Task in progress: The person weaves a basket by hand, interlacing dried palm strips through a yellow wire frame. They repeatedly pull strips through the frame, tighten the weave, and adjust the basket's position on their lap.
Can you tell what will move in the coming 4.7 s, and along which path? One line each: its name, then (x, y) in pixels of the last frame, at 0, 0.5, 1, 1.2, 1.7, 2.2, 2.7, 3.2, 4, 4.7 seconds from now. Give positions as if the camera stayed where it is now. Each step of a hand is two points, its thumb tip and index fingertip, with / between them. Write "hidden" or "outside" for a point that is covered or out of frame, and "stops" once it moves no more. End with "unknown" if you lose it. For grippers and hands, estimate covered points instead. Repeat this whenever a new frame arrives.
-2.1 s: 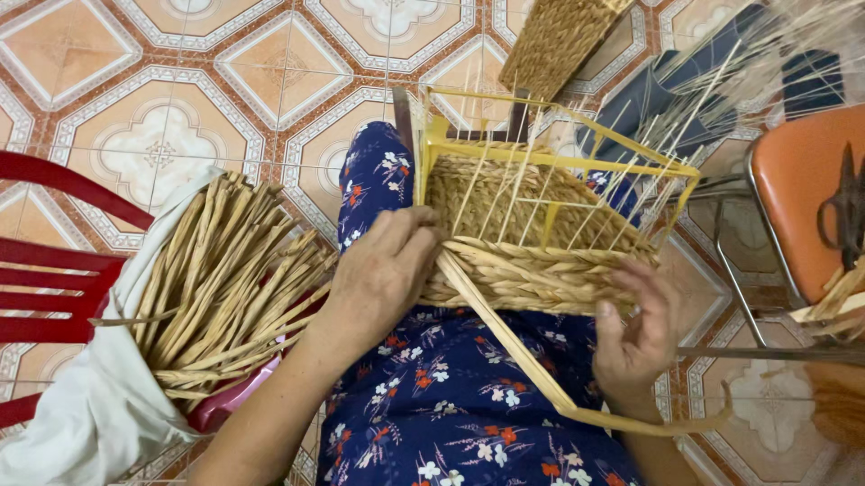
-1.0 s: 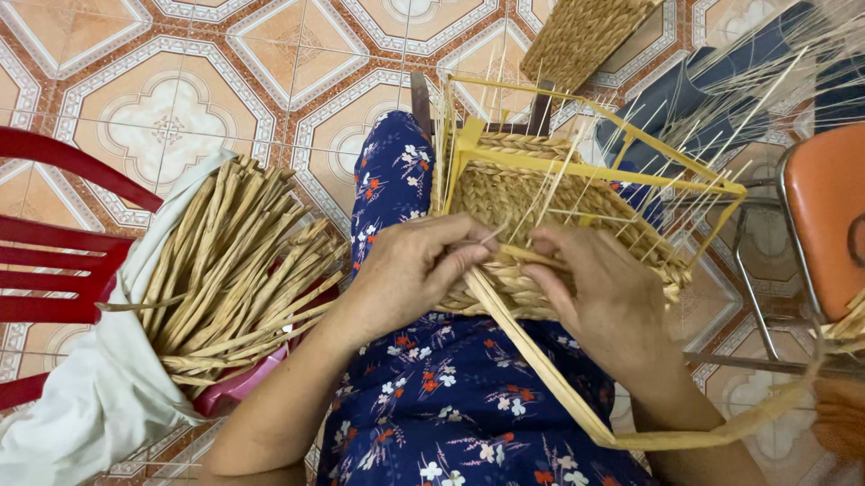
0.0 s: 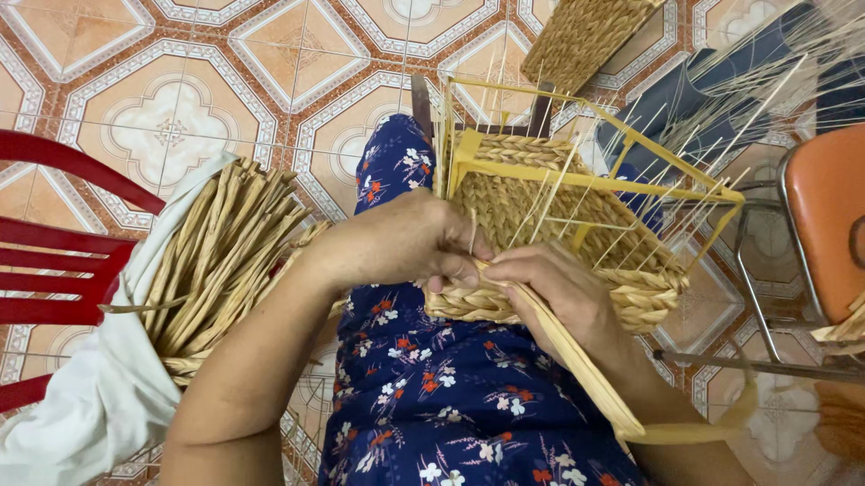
woven basket with yellow wire frame: (565, 216) (561, 213) (561, 213) (558, 213) (557, 215) (554, 223) (547, 220) (549, 222) (545, 213) (545, 213)
wide pale palm strip: (595, 385) (632, 328) (693, 258) (554, 269) (644, 286) (686, 312) (707, 325) (564, 289) (554, 289) (527, 264)
left hand: (471, 279)/(487, 258) (480, 258)/(470, 242) (489, 255)/(487, 249) (481, 254)/(477, 255) (500, 247)/(494, 240) (499, 282)/(526, 261) (508, 268)/(501, 260) (524, 268)/(524, 258) (227, 215)/(229, 206) (257, 264)/(244, 265)
right hand: (505, 286)/(498, 275) (518, 242)/(515, 223) (542, 287)/(558, 248) (557, 282)/(574, 267) (527, 328)/(515, 313) (559, 282)/(548, 269) (532, 277)/(533, 245) (551, 283)/(567, 267) (576, 329)/(587, 310) (603, 279)/(600, 269)

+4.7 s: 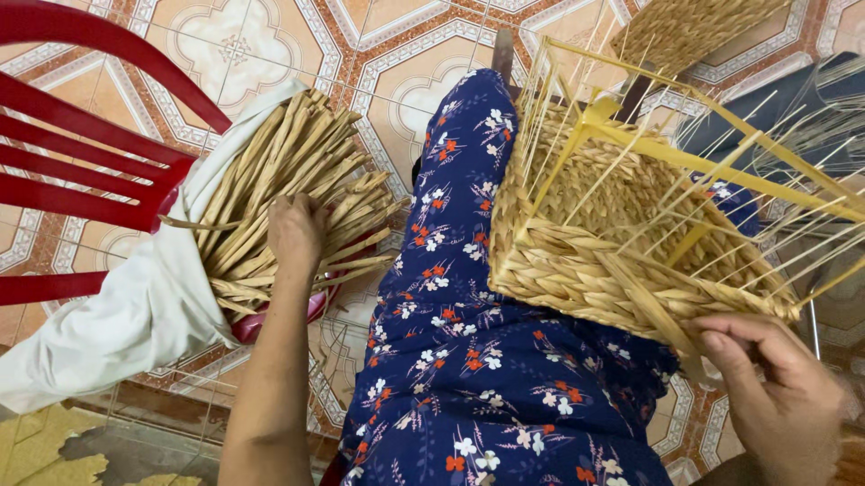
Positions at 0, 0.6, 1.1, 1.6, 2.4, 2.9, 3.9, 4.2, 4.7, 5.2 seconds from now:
woven basket with yellow wire frame: (642, 216) (642, 216) (642, 216) (642, 216) (642, 216) (642, 216) (642, 216) (642, 216) (642, 216) (637, 253)
wide pale palm strip: (655, 311) (672, 341) (707, 377) stops
long tan palm strip: hidden (361, 209) (589, 351) (629, 404) (630, 421) (680, 392) (843, 474) (792, 436) (698, 367) (824, 483)
left hand: (325, 211)/(313, 209) (347, 197)/(338, 192) (584, 369)/(569, 351) (595, 424)/(588, 415) (630, 430)/(620, 418) (630, 416)/(634, 399) (569, 421)/(578, 402) (559, 358)/(570, 336) (620, 451)/(642, 436) outside/(622, 481)
right hand: (713, 336)/(710, 323) (718, 368)/(719, 351) (667, 425)/(685, 351) (758, 401)/(805, 379) (626, 442)/(616, 426) (748, 416)/(749, 389) outside outside (718, 383)/(728, 363) (688, 335)/(693, 319)

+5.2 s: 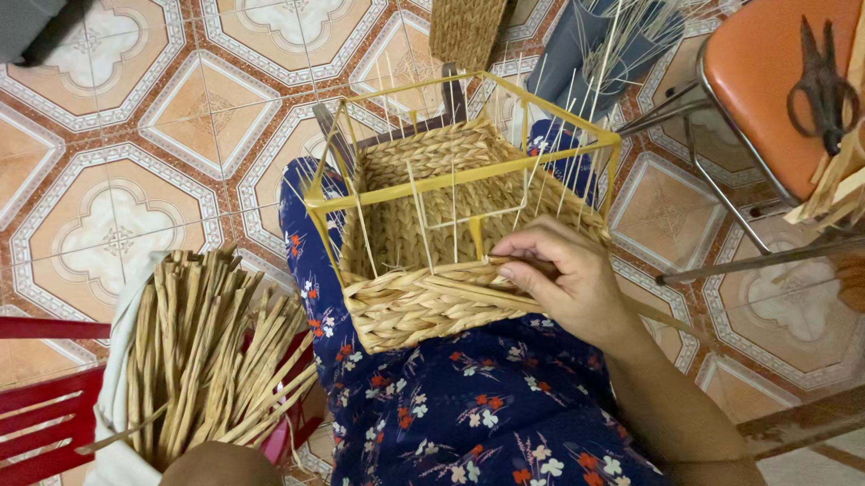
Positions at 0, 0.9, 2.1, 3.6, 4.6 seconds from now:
woven basket with yellow wire frame: (466, 216) (434, 219) (440, 223) stops
wide pale palm strip: (489, 294) (489, 294) (448, 312) (575, 224) (532, 268)
long tan palm strip: (655, 316) (624, 306) (641, 323) (464, 292) (479, 300)
left hand: (454, 455)/(463, 435) (401, 302)/(395, 279) (418, 320)/(412, 316) (440, 261)/(434, 256) (454, 261)/(444, 240)
right hand: (504, 266)/(499, 251) (484, 283)/(479, 268) (438, 290)/(437, 268) (505, 271)/(489, 262) (480, 318)/(483, 279)

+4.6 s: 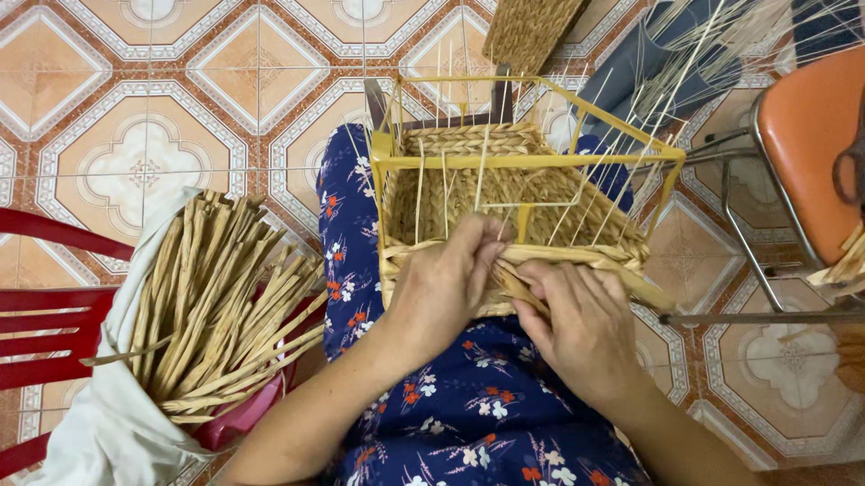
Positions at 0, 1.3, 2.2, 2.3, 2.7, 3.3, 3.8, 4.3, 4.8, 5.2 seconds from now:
wide pale palm strip: (588, 259) (539, 285) (559, 295) (562, 300) (563, 301) (559, 304) (554, 297) (554, 297) (554, 297) (582, 280)
long tan palm strip: (518, 288) (587, 359) (407, 223) (393, 219) (463, 228) (550, 226) (646, 199) (694, 266) (693, 264) (703, 268)
left hand: (504, 243)/(499, 220) (519, 246)/(512, 244) (492, 253)/(501, 242) (497, 259)/(506, 245) (508, 256)/(506, 237) (510, 257)/(498, 234) (491, 256)/(487, 228) (408, 159)/(399, 144) (431, 228)/(441, 198) (511, 284)/(536, 244)
right hand: (514, 306)/(526, 267) (558, 236)/(548, 206) (575, 240)/(558, 209) (560, 249)/(551, 220) (610, 232)/(604, 220) (605, 281)/(600, 257) (672, 269)/(659, 262) (766, 254)/(738, 261) (629, 308)/(624, 288) (606, 295)/(605, 271)

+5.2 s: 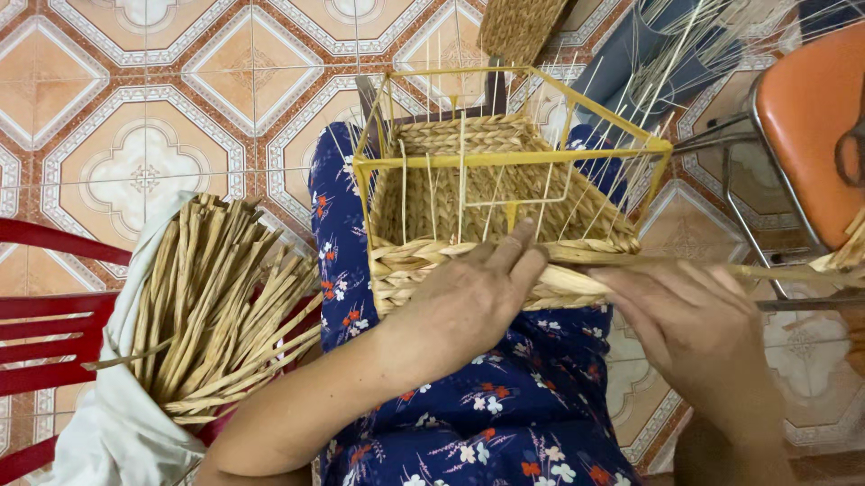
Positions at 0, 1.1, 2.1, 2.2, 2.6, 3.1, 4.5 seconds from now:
woven basket with yellow wire frame: (503, 193) (499, 203) (498, 199) (498, 197) (497, 203) (492, 203) (489, 204)
wide pale palm strip: (574, 282) (672, 264) (618, 260) (623, 260) (589, 260) (567, 274) (617, 263)
long tan palm strip: (703, 267) (681, 367) (553, 296) (543, 290) (685, 232) (710, 246) (575, 281)
left hand: (507, 287)/(530, 247) (534, 251)/(530, 234) (540, 239)/(542, 236) (540, 236)/(540, 236) (554, 247)/(538, 245) (545, 240)/(541, 233) (593, 270)/(582, 249)
right hand: (603, 296)/(600, 273) (601, 270)/(582, 266) (571, 316)/(586, 295) (569, 314)/(579, 301) (602, 299)/(597, 287) (595, 275)/(587, 261) (660, 282)/(662, 262)

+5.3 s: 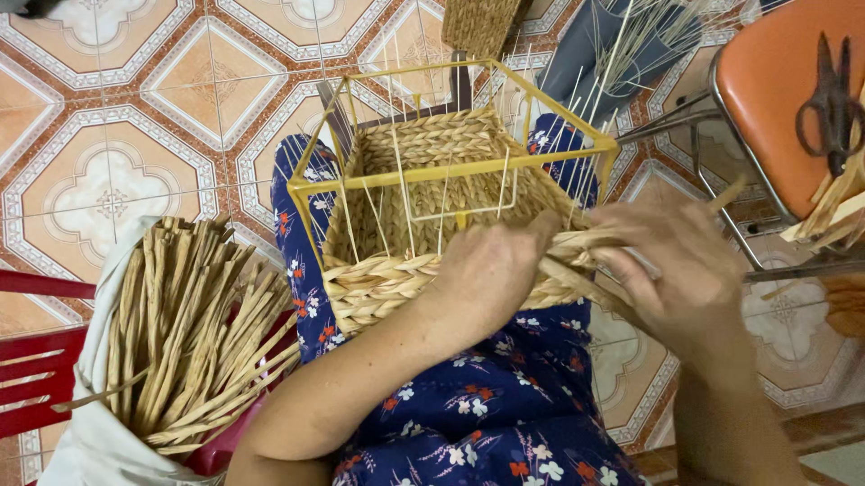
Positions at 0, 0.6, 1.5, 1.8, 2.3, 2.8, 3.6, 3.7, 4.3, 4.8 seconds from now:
woven basket with yellow wire frame: (453, 196) (441, 199) (452, 207) (451, 206) (437, 199) stops
wide pale palm strip: (588, 242) (587, 236) (581, 268) (582, 271) (592, 284) (583, 268) (585, 242) (592, 244) (660, 86) (732, 85)
long tan palm strip: (581, 285) (590, 279) (718, 256) (718, 209) (624, 239) (620, 231) (710, 295) (593, 266) (621, 325) (609, 304)
left hand: (523, 243)/(540, 226) (519, 223)/(518, 212) (559, 247)/(558, 225) (560, 238)/(556, 220) (573, 242)/(580, 219) (535, 229)/(538, 206) (570, 262)/(571, 240) (570, 263)/(568, 242) (583, 266)/(558, 260) (567, 222)/(568, 216)
right hand: (592, 247)/(600, 220) (612, 271)/(634, 251) (593, 235)/(589, 212) (595, 232)/(591, 219) (619, 260)/(629, 225) (639, 259)/(649, 245) (593, 230)/(590, 228) (596, 230)/(597, 220) (573, 214)/(567, 183) (585, 181)/(593, 140)

